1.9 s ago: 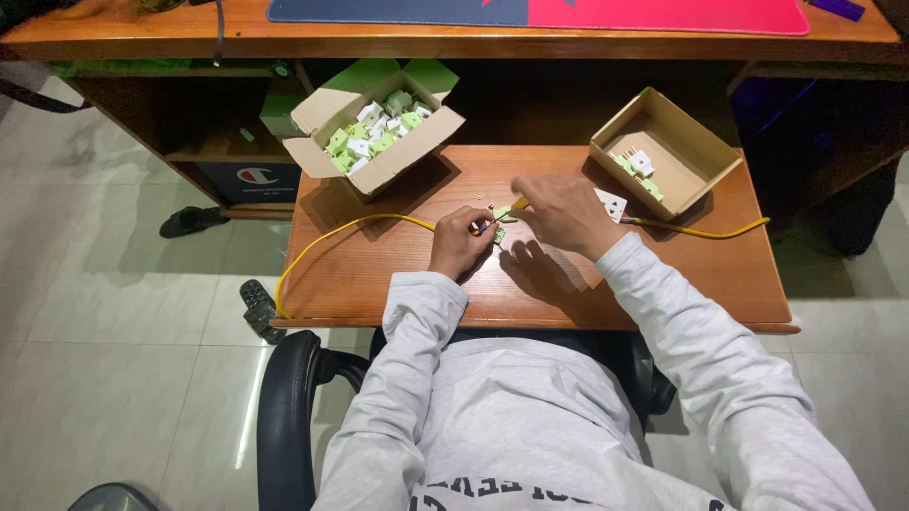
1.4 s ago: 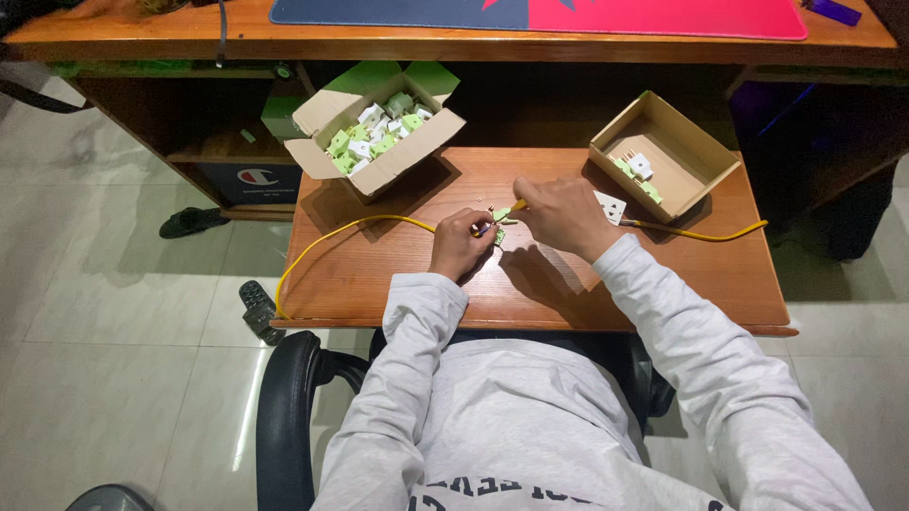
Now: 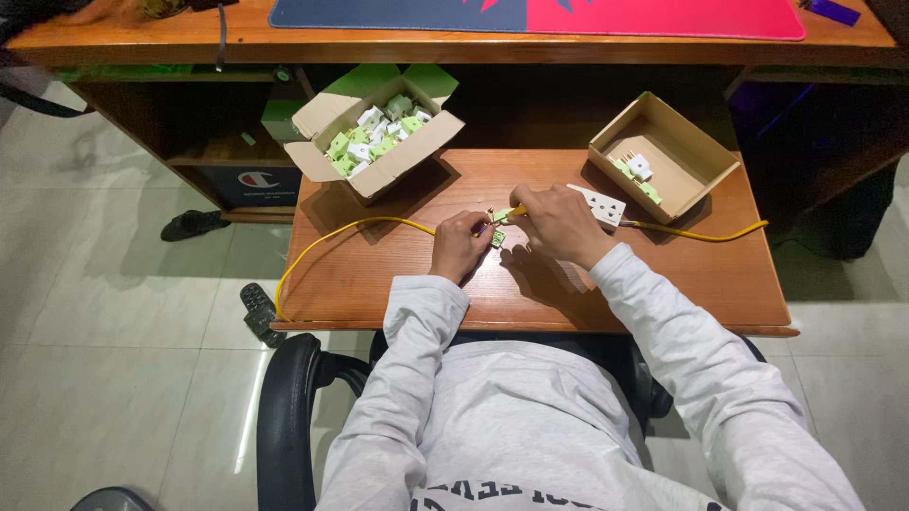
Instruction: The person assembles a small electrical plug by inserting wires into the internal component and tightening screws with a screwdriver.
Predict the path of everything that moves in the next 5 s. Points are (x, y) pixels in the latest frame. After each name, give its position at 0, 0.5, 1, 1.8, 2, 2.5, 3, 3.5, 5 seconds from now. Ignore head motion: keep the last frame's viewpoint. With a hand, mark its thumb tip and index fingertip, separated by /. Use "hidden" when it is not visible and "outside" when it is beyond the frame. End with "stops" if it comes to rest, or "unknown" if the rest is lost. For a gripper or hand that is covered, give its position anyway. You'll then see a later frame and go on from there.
yellow-handled screwdriver: (518, 210) (506, 204) (489, 210) (507, 191) (507, 190) (501, 190) (494, 198) (491, 201) (502, 202)
left hand: (493, 228)/(490, 224) (487, 226)/(484, 225) (486, 227)/(482, 223) (483, 221)/(480, 210) (478, 219)/(475, 206) (475, 223)/(475, 207) (475, 220)/(467, 225) (471, 214)/(473, 207) (483, 218)/(484, 216)
right hand: (509, 222)/(519, 206) (503, 214)/(510, 201) (475, 216)/(492, 196) (514, 204)/(505, 201) (515, 203)/(506, 200) (493, 215)/(491, 208) (494, 215)/(489, 213) (491, 221)/(489, 222) (498, 213)/(502, 202)

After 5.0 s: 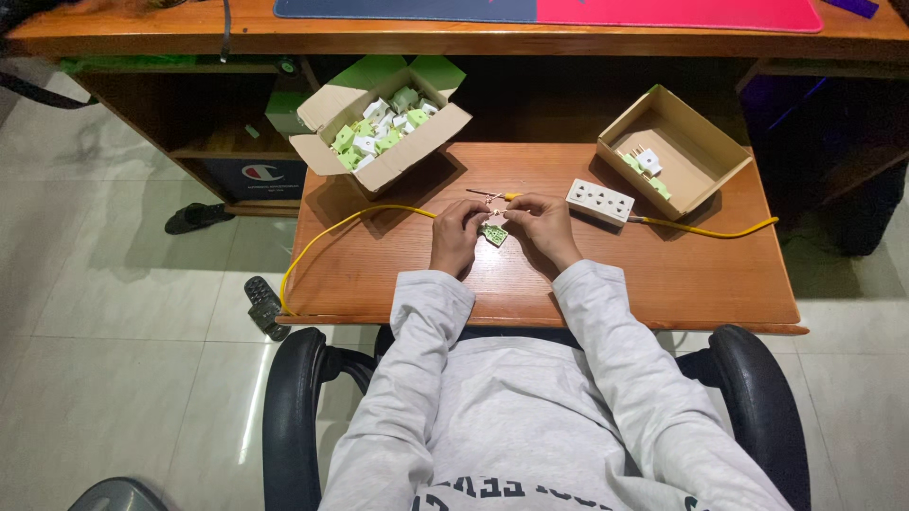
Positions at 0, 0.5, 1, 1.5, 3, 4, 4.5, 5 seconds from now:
right hand: (503, 207)/(508, 197) (504, 212)/(506, 203) (501, 212)/(504, 204) (501, 211)/(505, 203) (501, 219)/(503, 214) stops

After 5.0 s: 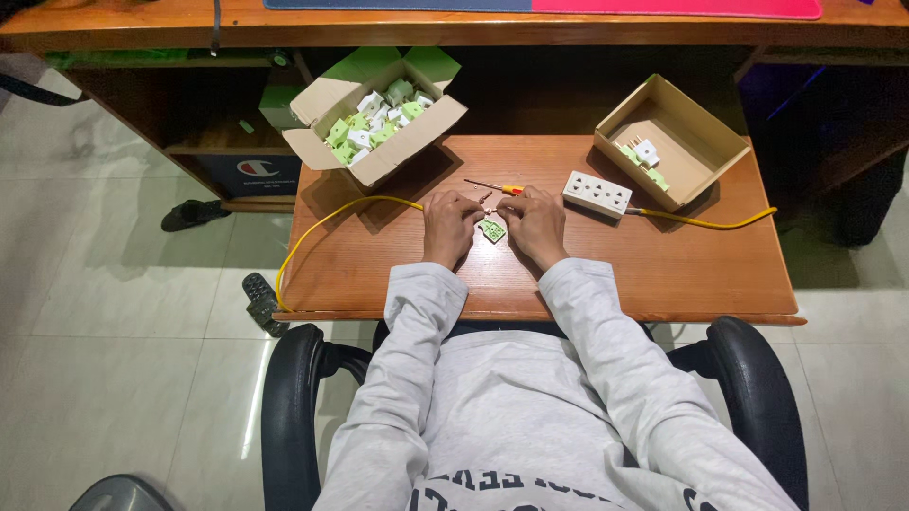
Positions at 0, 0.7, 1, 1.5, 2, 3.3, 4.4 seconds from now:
yellow-handled screwdriver: (506, 189) (506, 189) (506, 189) (506, 189) (502, 192) (511, 187) (516, 168)
right hand: (500, 211)/(499, 208) (500, 210)/(498, 211) (499, 211)/(497, 211) (511, 207)/(511, 190) (503, 212)/(497, 205) (517, 208)/(517, 196) (524, 189)/(518, 162)

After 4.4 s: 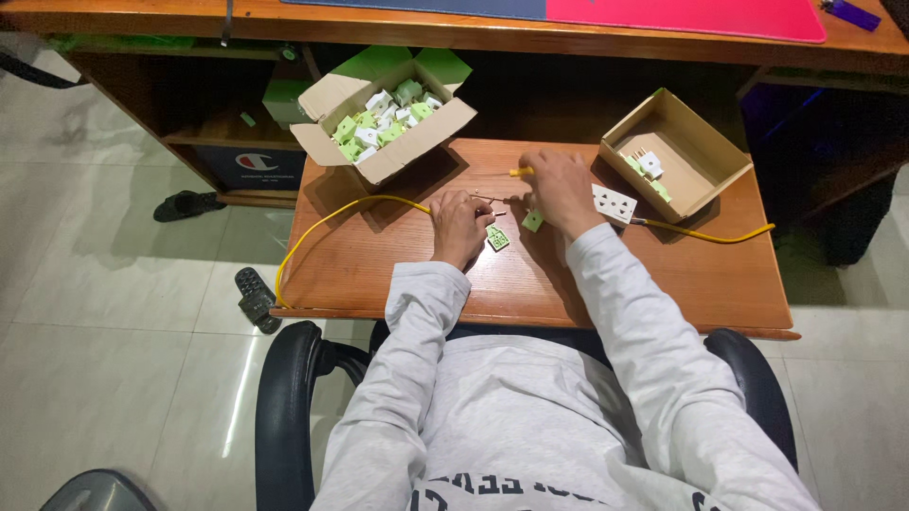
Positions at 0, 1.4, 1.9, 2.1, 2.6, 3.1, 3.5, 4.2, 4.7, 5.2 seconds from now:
yellow-handled screwdriver: (520, 172) (497, 192) (498, 194) (500, 189) (502, 190) (501, 194) (500, 194) (499, 192) (498, 193) (494, 200)
right hand: (527, 193)/(522, 167) (494, 188)/(498, 188) (495, 192)/(503, 184) (491, 192)/(506, 182) (490, 188)/(513, 184) (495, 198)/(496, 177) (493, 187)/(504, 184) (489, 198)/(503, 176) (493, 198)/(498, 176) (484, 200)/(491, 181)

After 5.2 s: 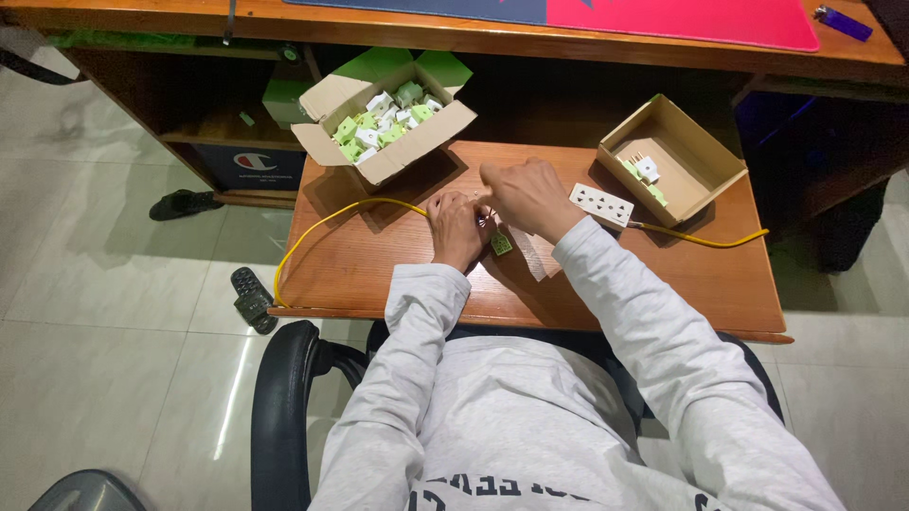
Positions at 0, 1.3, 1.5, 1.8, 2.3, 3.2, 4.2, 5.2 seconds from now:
yellow-handled screwdriver: (493, 202) (493, 198) (493, 199) (494, 198) (496, 198) (514, 177) (509, 229) (513, 228)
right hand: (483, 201)/(489, 183) (484, 197)/(494, 182) (480, 199)/(498, 184) (478, 191)/(502, 183) (486, 197)/(500, 182) (499, 176)/(513, 178) (507, 226)/(497, 216) (511, 227)/(499, 217)

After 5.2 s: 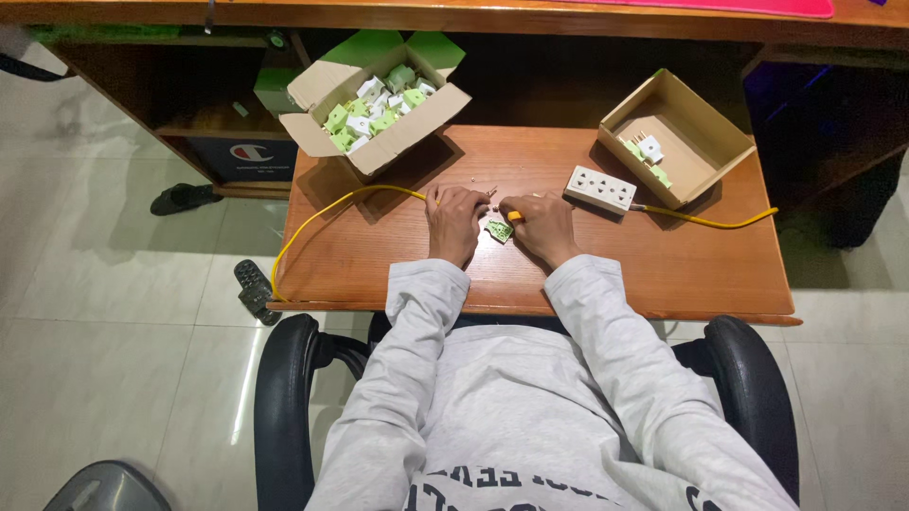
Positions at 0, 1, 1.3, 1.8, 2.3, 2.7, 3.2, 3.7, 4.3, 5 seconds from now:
yellow-handled screwdriver: (514, 216) (508, 221) (510, 221) (514, 219) (527, 211) (540, 181) (532, 188) (523, 184) (506, 191) (503, 190)
right hand: (512, 215)/(499, 204) (496, 208)/(495, 201) (496, 208)/(494, 201) (503, 208)/(498, 201) (517, 203)/(514, 194) (521, 181)/(532, 177) (515, 187)/(525, 183) (507, 189)/(515, 182) (503, 177)/(510, 176) (500, 183)/(506, 175)

